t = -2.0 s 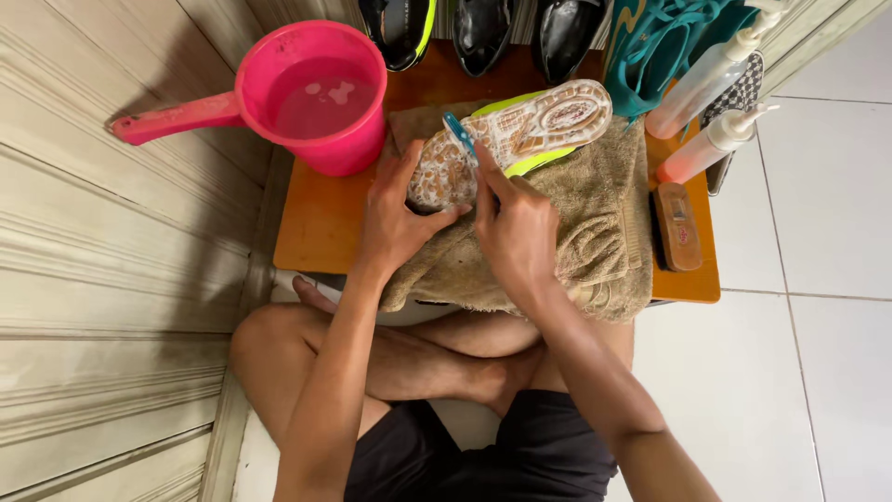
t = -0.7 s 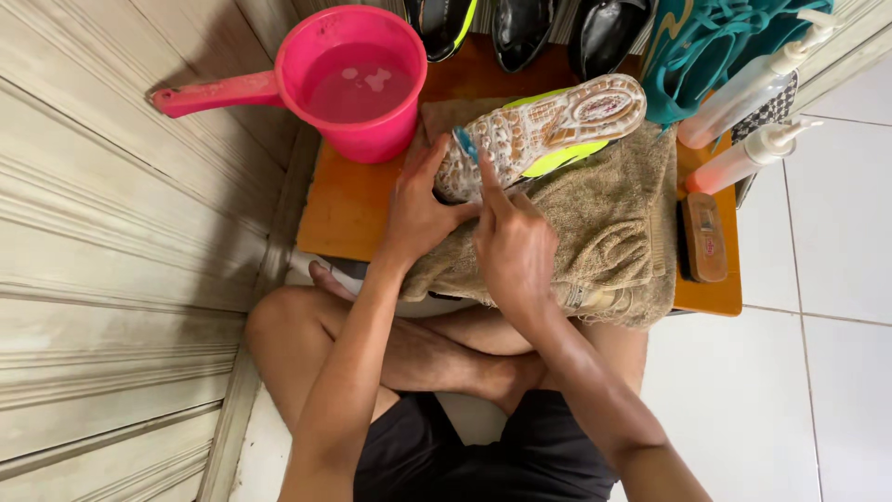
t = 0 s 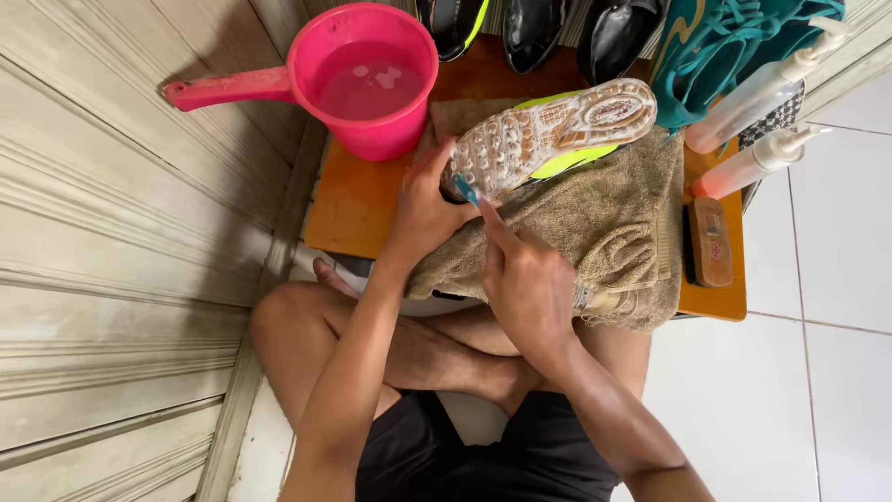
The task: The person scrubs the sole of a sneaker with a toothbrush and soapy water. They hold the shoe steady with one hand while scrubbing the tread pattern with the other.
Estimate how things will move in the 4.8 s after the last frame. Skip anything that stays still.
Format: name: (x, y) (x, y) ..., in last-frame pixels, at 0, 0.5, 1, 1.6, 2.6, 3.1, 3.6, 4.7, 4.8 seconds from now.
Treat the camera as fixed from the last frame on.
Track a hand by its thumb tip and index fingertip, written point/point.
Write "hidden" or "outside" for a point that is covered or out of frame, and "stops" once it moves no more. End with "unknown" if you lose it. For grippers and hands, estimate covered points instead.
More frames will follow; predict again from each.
teal toothbrush: (492, 219) (514, 206) (552, 200) (548, 200) (534, 219) (577, 186) (590, 160) (547, 195) (552, 194)
right hand: (499, 236)/(484, 206) (520, 226)/(503, 211) (557, 215)/(546, 208) (553, 222)/(549, 193) (540, 233)/(534, 213) (581, 204)/(574, 189) (592, 179)/(586, 158) (556, 216)/(545, 209) (564, 214)/(553, 201)

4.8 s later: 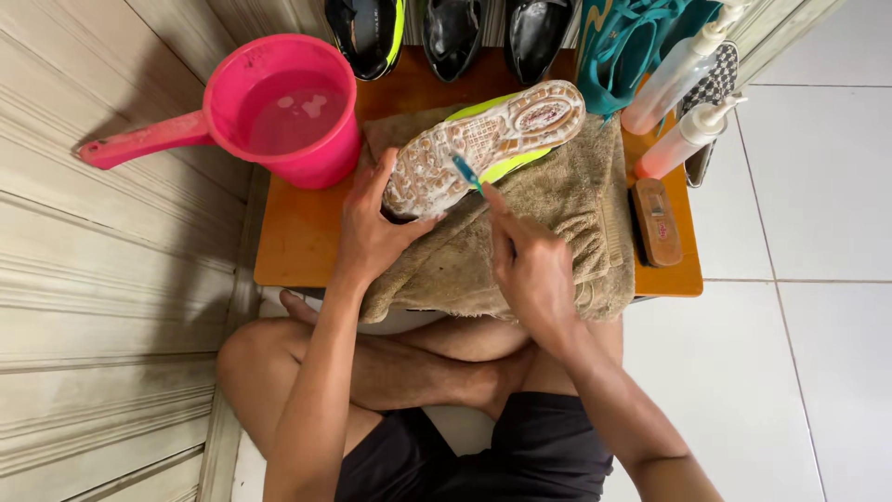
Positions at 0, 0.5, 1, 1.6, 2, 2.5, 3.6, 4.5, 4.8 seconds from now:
teal toothbrush: (486, 199) (543, 157) (552, 174) (575, 167) (603, 151) (591, 108) (588, 171) (552, 169) (508, 188)
right hand: (501, 218)/(489, 207) (552, 172)/(541, 183) (557, 187)/(550, 167) (585, 180)/(571, 174) (608, 166)/(596, 163) (593, 125)/(588, 100) (593, 193)/(589, 167) (556, 188)/(555, 161) (510, 209)/(505, 183)

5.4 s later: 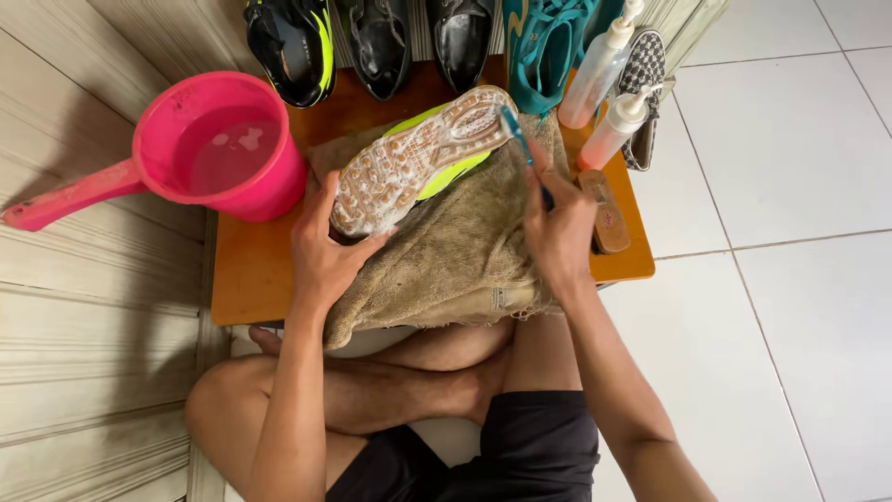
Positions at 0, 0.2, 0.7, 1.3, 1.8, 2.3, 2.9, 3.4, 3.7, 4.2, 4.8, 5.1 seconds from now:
teal toothbrush: (528, 156) (505, 156) (500, 149) (487, 135) (542, 150) (529, 159) (477, 183) (541, 147) (496, 158) (491, 134) (502, 124) (527, 118)
right hand: (534, 175)/(525, 157) (513, 175)/(500, 162) (510, 169)/(497, 153) (497, 153)/(484, 132) (549, 163)/(545, 140) (537, 176)/(531, 150) (480, 198)/(469, 186) (552, 154)/(530, 169) (504, 171)/(492, 180) (496, 138)/(489, 160) (507, 133)/(501, 154) (532, 126)/(519, 154)

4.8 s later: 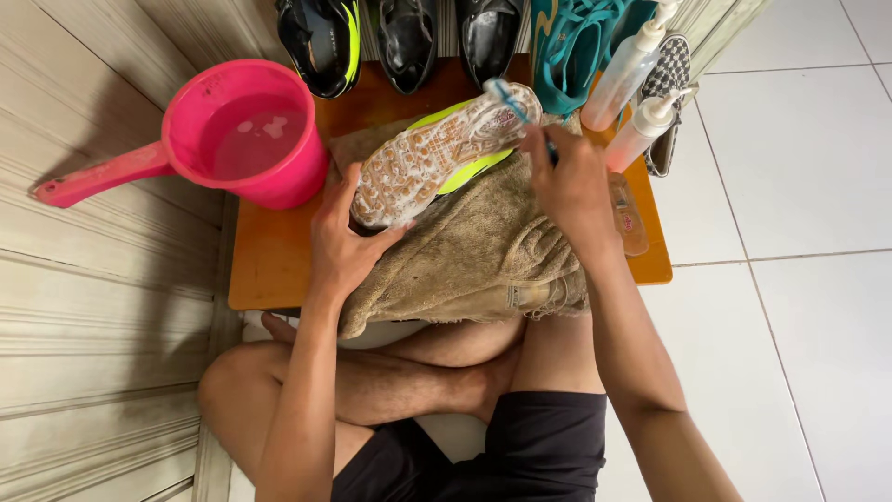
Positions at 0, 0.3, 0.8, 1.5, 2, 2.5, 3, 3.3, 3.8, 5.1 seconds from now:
teal toothbrush: (527, 121) (552, 117) (567, 161) (541, 174) (530, 177) (508, 177) (487, 185) (471, 189) (458, 164) (444, 166)
right hand: (533, 131)/(524, 152) (557, 125)/(542, 153) (573, 167)/(550, 193) (552, 187)/(531, 213) (535, 186)/(523, 210) (511, 194)/(508, 210) (489, 202)/(484, 218) (477, 205)/(474, 219) (460, 180)/(465, 209) (446, 184)/(449, 212)

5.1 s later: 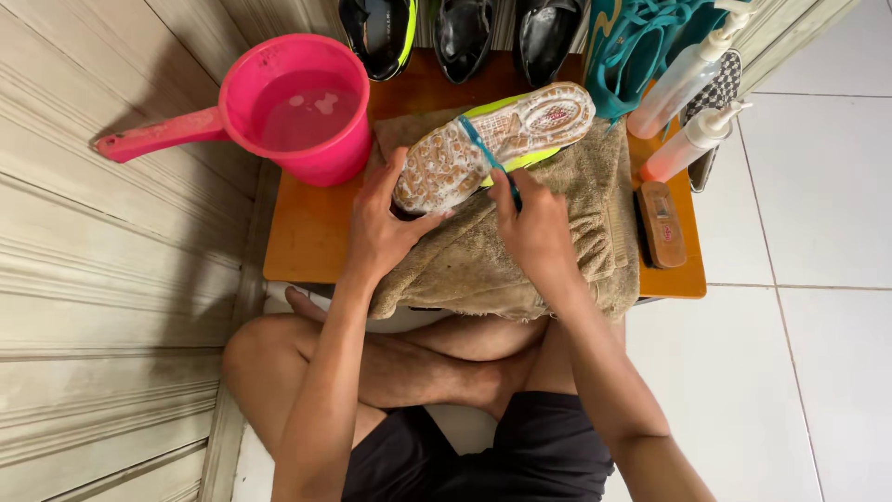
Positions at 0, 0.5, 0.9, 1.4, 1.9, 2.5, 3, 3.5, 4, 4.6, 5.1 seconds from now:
teal toothbrush: (493, 159) (484, 158) (498, 193) (506, 193) (470, 158) (459, 162) (478, 232) (440, 173) (462, 242) (456, 228) (438, 184)
right hand: (495, 177)/(492, 205) (489, 172)/(488, 195) (503, 205)/(503, 233) (509, 208)/(506, 235) (472, 174)/(474, 200) (461, 176)/(467, 195) (483, 244)/(493, 266) (447, 186)/(456, 204) (466, 252)/(480, 264) (465, 238)/(479, 251) (444, 198)/(461, 211)

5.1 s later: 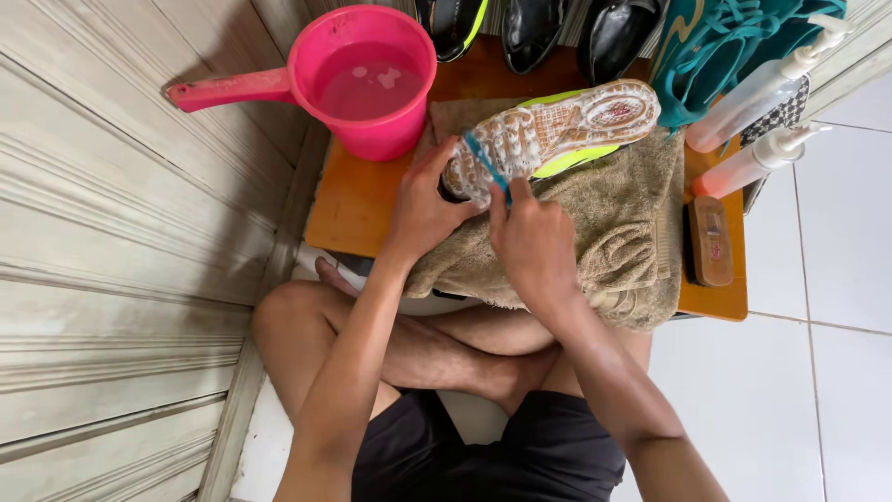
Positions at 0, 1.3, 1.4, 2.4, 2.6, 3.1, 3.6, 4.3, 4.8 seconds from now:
teal toothbrush: (493, 170) (542, 180) (543, 186) (542, 145) (559, 184) (562, 156) (576, 180) (572, 165) (568, 172)
right hand: (498, 185)/(511, 201) (537, 200)/(540, 222) (540, 202)/(541, 222) (545, 160)/(544, 187) (559, 199)/(562, 229) (558, 173)/(554, 200) (567, 194)/(568, 219) (565, 182)/(559, 211) (561, 187)/(556, 211)

